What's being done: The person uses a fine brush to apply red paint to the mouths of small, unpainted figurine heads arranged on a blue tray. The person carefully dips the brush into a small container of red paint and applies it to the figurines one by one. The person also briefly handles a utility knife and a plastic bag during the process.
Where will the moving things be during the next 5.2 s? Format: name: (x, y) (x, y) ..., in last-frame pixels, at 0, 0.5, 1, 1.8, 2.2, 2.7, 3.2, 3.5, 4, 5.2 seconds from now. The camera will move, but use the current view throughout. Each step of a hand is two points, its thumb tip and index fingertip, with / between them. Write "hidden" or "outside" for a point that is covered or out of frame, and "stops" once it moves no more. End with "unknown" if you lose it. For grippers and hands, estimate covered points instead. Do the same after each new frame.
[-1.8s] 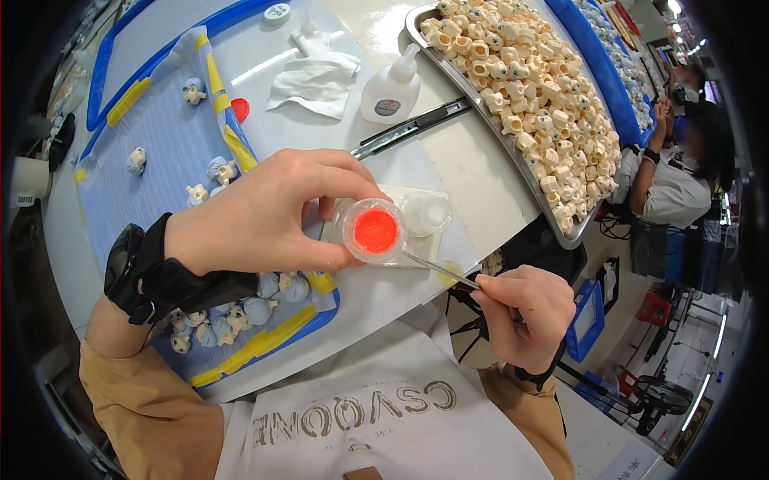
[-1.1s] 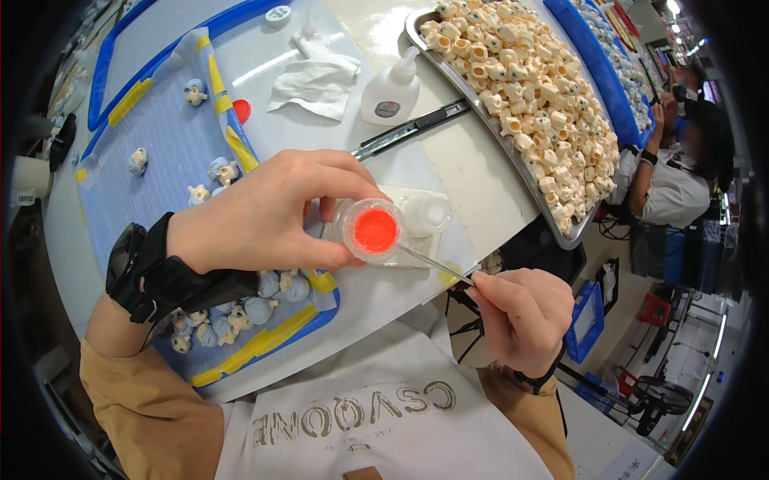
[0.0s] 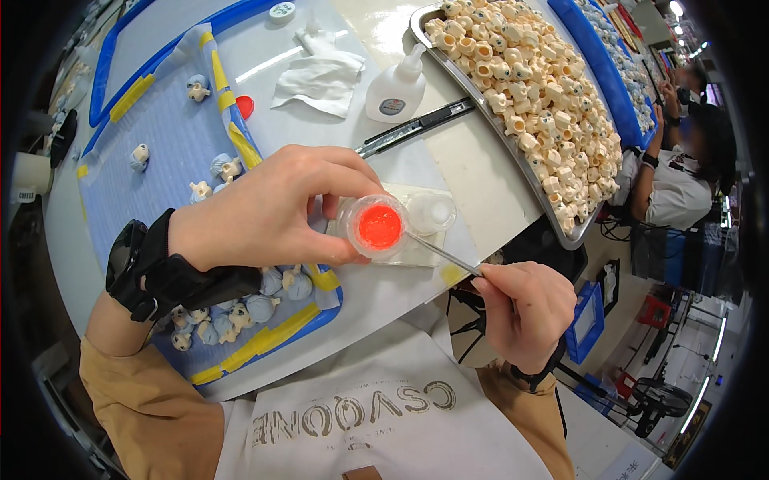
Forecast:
metal tweezers: (453, 259) (454, 262) (457, 257) (458, 253) (458, 256) (464, 261) (479, 274) (456, 270) (447, 259) (430, 259)
left hand: (352, 260)/(380, 212) (353, 261)/(381, 214) (361, 268)/(390, 210) (360, 262)/(381, 205) (361, 253)/(376, 213) (361, 244)/(377, 216) (365, 233)/(375, 207) (361, 230)/(367, 207) (360, 225)/(363, 204) (354, 222)/(359, 205)
right hand: (470, 277)/(485, 270) (489, 284)/(500, 271) (512, 292)/(517, 277) (502, 278)/(510, 261) (495, 275)/(511, 270) (499, 280)/(514, 273) (503, 295)/(521, 281) (474, 291)/(489, 274) (458, 277)/(473, 260) (436, 273)/(447, 275)

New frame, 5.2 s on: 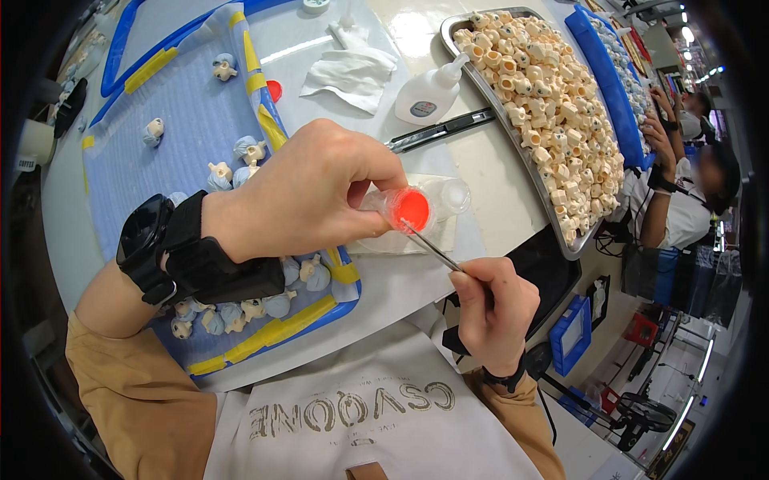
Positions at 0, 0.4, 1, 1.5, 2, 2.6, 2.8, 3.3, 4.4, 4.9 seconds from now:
clear plastic bottle with red stopper: (406, 211) (406, 213) (409, 209) (403, 208) (404, 217) (411, 224) (411, 224) (407, 227) (396, 222) (395, 223)
metal tweezers: (445, 259) (453, 266) (450, 268) (441, 271) (438, 278) (449, 283) (455, 286) (448, 285) (436, 280) (443, 278)
plastic-covered pad with small clear bottle attached: (435, 218) (434, 218) (437, 206) stops
left hand: (377, 217)/(384, 201) (379, 219)/(380, 204) (386, 211)/(377, 195) (380, 224)/(367, 198) (361, 243)/(418, 189) (380, 260)/(415, 208) (381, 262)/(403, 212) (398, 259)/(390, 221) (393, 250)/(377, 220) (390, 247)/(371, 219)
right hand: (450, 273)/(460, 275) (464, 280)/(475, 275) (455, 293)/(477, 286) (445, 290)/(464, 284) (444, 296)/(462, 291) (458, 303)/(474, 304) (463, 304)/(479, 308) (458, 302)/(475, 306) (441, 297)/(456, 299) (463, 308)/(476, 309)

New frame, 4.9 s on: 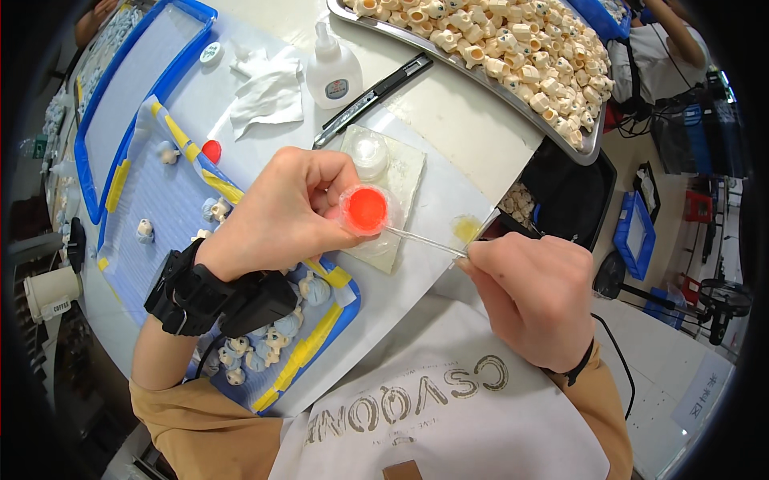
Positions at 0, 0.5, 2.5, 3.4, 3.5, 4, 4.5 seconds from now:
clear plastic bottle with red stopper: (367, 211) (361, 207) (353, 202) (368, 201) (369, 201) (361, 199) (361, 201)
metal tweezers: (439, 246) (432, 248) hidden (431, 244) (430, 244) (423, 242) (423, 244)
left hand: (373, 236)/(340, 219) (373, 233)/(340, 218) (376, 222)/(344, 220) (371, 231)/(383, 203) (376, 224)/(379, 207) (378, 214)/(359, 215) (376, 215)/(361, 216)
right hand: (474, 268)/(484, 266) (446, 264)/(459, 260) unknown

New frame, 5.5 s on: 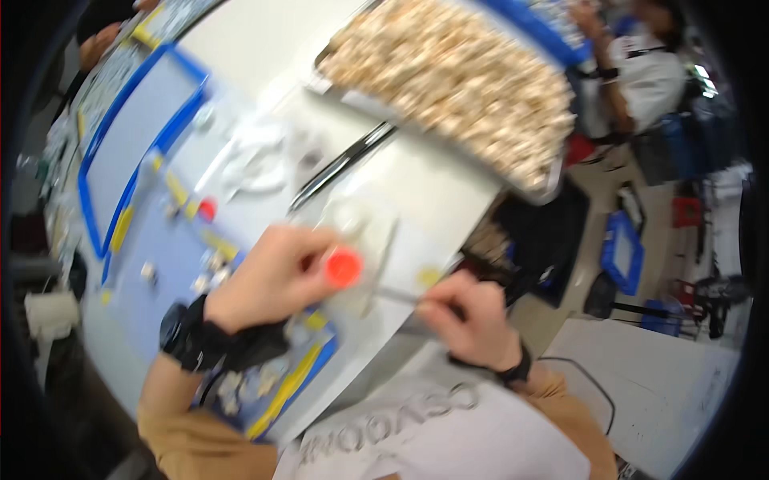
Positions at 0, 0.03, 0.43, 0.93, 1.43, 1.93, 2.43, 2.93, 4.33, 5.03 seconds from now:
clear plastic bottle with red stopper: (342, 268) (346, 270) (343, 262) (346, 261) (346, 261) (346, 261) (346, 264) (350, 274) (272, 257) (258, 337)
metal tweezers: (408, 298) (414, 299) (427, 286) (475, 164) (461, 180) (443, 168) (425, 182) stops
plastic-covered pad with small clear bottle attached: (363, 244) (363, 244) (363, 244) (363, 244) (363, 244) (363, 244) (363, 244) (362, 238) (354, 262) (351, 258)
left hand: (351, 266)/(346, 255) (346, 275)/(345, 260) (345, 282)/(347, 257) (277, 352)/(246, 276) (310, 451)/(262, 405) (378, 299)/(300, 260) (362, 277)/(323, 258) (349, 279)/(328, 264) (283, 261)/(282, 261) (271, 331)/(251, 334)
right hand: (417, 307)/(424, 300) (423, 309)/(430, 302) (449, 295)/(456, 283) (473, 189)/(477, 173) (462, 208)/(459, 187) (448, 188)/(452, 171) (399, 269)/(392, 243) (393, 262)/(379, 249) (391, 263)/(380, 253) (403, 314)/(396, 280)

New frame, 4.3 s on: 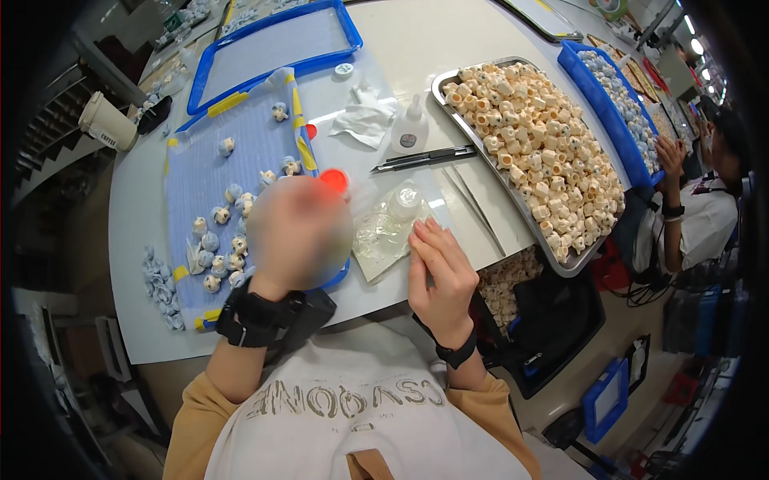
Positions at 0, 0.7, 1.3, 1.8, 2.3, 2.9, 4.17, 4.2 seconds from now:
clear plastic bottle with red stopper: (335, 188) (295, 220) (303, 285) (304, 298) (318, 298) (122, 267) (137, 184) (137, 184)
left hand: (340, 197)/(339, 198) (305, 225)/(289, 218) (312, 318)/(282, 268) (300, 348)/(293, 272) (310, 356)/(307, 284) (143, 275)/(124, 244) (372, 360)/(385, 299) (374, 361)/(388, 301)
right hand: (417, 254)/(413, 239) (406, 286)/(418, 250) (355, 298)/(342, 302) (359, 304)/(335, 313) (367, 301)/(336, 301) (417, 319)/(390, 309) (409, 278)/(406, 251) (405, 277)/(401, 249)

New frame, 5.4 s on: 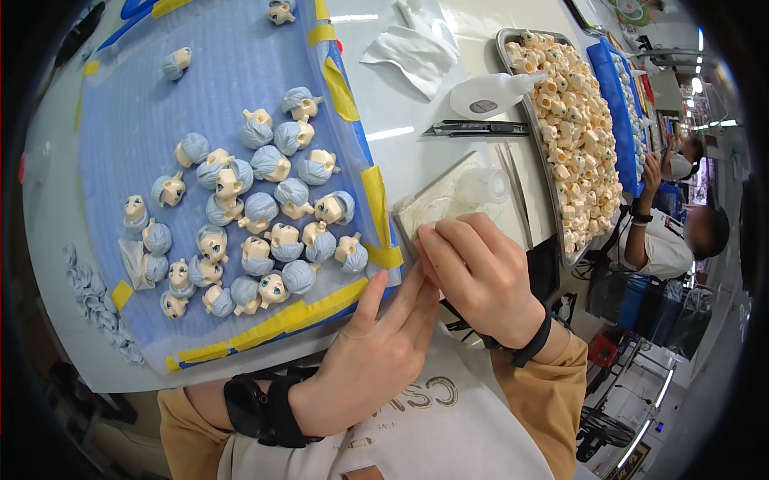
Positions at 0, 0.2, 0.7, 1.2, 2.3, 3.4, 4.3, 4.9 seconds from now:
left hand: (402, 351)/(424, 298) (411, 340)/(422, 298) (410, 341)/(423, 298) (415, 335)/(424, 294) (417, 329)/(424, 298) (417, 330)/(420, 302) (407, 339)/(422, 281) (350, 405)/(336, 325)
right hand: (442, 261)/(433, 229) (445, 262)/(436, 229) (445, 255)/(439, 227) (453, 256)/(442, 226) (447, 244)/(438, 217) (449, 253)/(434, 220) (517, 238)/(520, 227) (500, 253)/(501, 243)

